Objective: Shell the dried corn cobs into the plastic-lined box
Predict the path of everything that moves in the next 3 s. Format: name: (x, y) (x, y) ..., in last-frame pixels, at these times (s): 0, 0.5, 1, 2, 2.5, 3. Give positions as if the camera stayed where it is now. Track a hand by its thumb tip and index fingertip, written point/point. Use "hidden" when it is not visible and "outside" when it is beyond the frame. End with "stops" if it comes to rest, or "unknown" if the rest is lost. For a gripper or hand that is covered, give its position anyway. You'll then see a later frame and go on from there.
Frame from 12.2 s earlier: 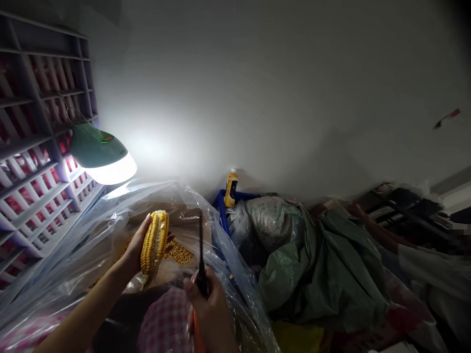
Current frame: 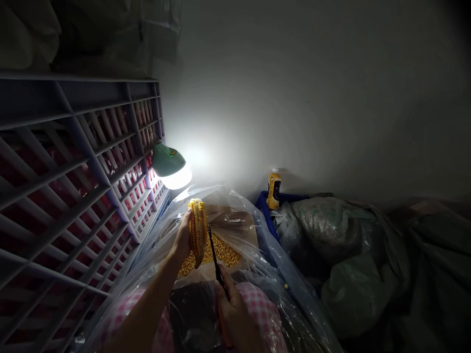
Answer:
orange-handled screwdriver: (219, 279) (215, 274) (210, 278) (206, 281) stops
right hand: (217, 280)/(217, 265) (210, 273)/(211, 255) (208, 272)/(209, 261) (209, 272)/(199, 260) (212, 275)/(202, 259) (212, 278)/(203, 260)

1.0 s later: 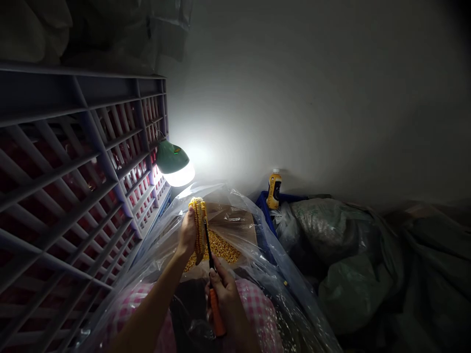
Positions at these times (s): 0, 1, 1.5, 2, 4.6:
dried yellow corn cob: (199, 228) (200, 231) (199, 233) (201, 235) (212, 245)
orange-handled screwdriver: (213, 275) (209, 277) (207, 275) (208, 274) (223, 274)
left hand: (193, 208)/(201, 212) (194, 209)/(202, 212) (195, 212)/(200, 215) (196, 212)/(204, 215) (212, 221)/(221, 229)
right hand: (212, 269)/(211, 258) (213, 268)/(202, 257) (215, 272)/(204, 256) (215, 274)/(205, 257) (217, 278)/(221, 260)

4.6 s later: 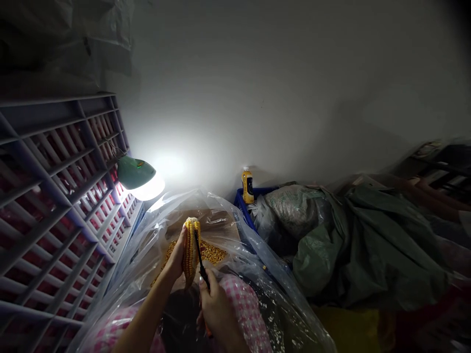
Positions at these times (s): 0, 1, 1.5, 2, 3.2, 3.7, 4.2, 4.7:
orange-handled screwdriver: (204, 275) (202, 273) (214, 261) (209, 306) (209, 308) (207, 304) stops
left hand: (188, 227)/(199, 233) (182, 230)/(189, 243) (188, 228)/(198, 232) (177, 230)/(194, 232) stops
right hand: (198, 280)/(201, 263) (193, 258)/(195, 248) (211, 249)/(210, 239) (207, 325)/(207, 297) (205, 318)/(206, 296) (204, 313)/(205, 296) (206, 315)/(205, 295) (202, 305)/(201, 290)

